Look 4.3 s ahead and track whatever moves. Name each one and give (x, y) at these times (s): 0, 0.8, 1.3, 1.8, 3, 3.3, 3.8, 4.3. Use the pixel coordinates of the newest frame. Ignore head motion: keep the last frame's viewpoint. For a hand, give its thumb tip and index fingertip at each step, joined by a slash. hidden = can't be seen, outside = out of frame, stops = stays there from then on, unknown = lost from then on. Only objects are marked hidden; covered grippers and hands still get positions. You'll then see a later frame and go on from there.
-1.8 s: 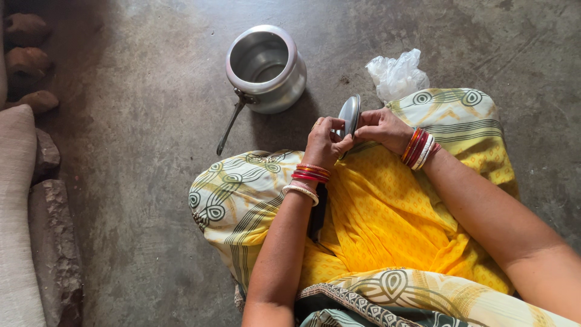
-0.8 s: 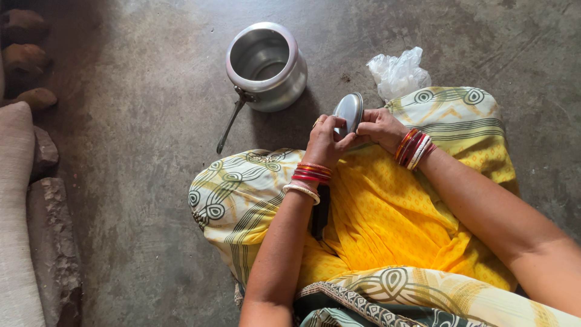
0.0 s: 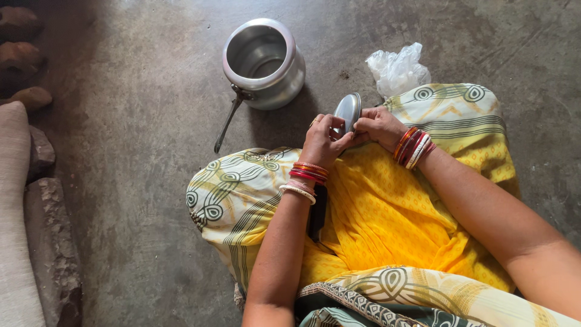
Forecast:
metal pressure cooker lid with black handle: (347, 115) (346, 120) (346, 121) (346, 122) (344, 121) (344, 125) (385, 66) (406, 54)
dark rubber gasket ring: (354, 120) (354, 124) (353, 125) (353, 125) (350, 126) (328, 118) (328, 132) (345, 146)
left hand: (352, 134)/(342, 123) (350, 136)/(338, 124) (354, 139)/(339, 124) (350, 138)/(340, 124) (344, 134)/(336, 130) (331, 128)/(327, 132) (307, 128)/(312, 138) (319, 158)/(315, 170)
right hand: (356, 124)/(348, 125) (354, 129)/(350, 132) (354, 132)/(351, 135) (354, 133)/(351, 135) (351, 132)/(347, 135) (350, 128)/(342, 128) (396, 76)/(389, 68) (440, 61)/(430, 54)

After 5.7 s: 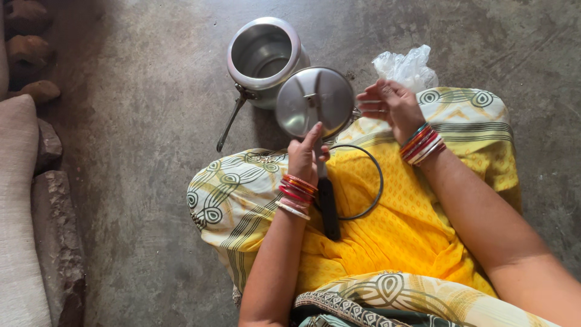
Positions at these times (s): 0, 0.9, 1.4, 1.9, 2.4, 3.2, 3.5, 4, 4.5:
metal pressure cooker lid with black handle: (315, 104) (309, 116) (311, 116) (315, 116) (327, 119) stops
metal safety pin: hidden hidden hidden hidden (344, 127) (350, 118) stops
left hand: (318, 124)/(316, 130) (316, 129)/(311, 137) (317, 129)/(313, 137) (321, 127)/(315, 136) (330, 134)/(322, 141) stops
right hand: (379, 85)/(370, 90) (364, 112)/(365, 107) (360, 97)/(370, 90) (367, 102)/(367, 99) (350, 116)/(348, 116) (355, 112)/(350, 109) stops

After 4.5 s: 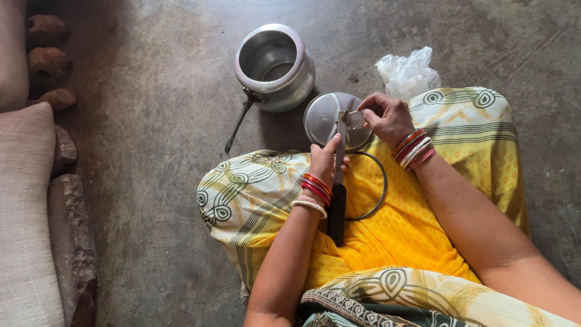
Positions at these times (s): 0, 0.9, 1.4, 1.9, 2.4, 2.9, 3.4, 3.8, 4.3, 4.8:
left hand: (338, 133)/(331, 143) (339, 134)/(333, 142) (339, 134)/(337, 143) (340, 133)/(340, 143) (338, 132)/(344, 142) (338, 132)/(343, 140) (337, 131)/(343, 140) (339, 131)/(343, 140) (340, 132)/(341, 140) (339, 132)/(329, 142)
right hand: (363, 111)/(360, 109) (362, 111)/(361, 108) (364, 108)/(362, 105) (366, 105)/(364, 102) (364, 108)/(362, 104) (365, 110)/(363, 106) (366, 111)/(363, 107) (365, 108)/(363, 104) (366, 106)/(363, 104) (350, 122)/(350, 117)

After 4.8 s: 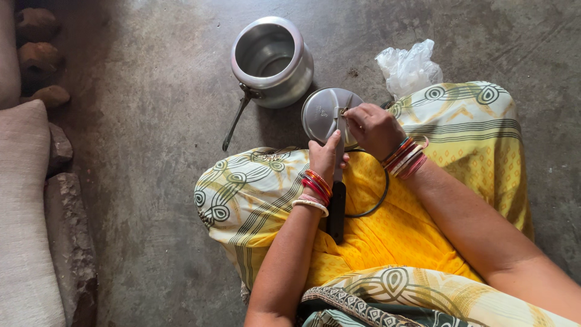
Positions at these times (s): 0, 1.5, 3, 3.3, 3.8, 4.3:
right hand: (349, 120)/(349, 115) (346, 134)/(350, 128) (346, 131)/(349, 127) (348, 127)/(350, 124) (348, 131)/(351, 128) (349, 132)/(352, 130)

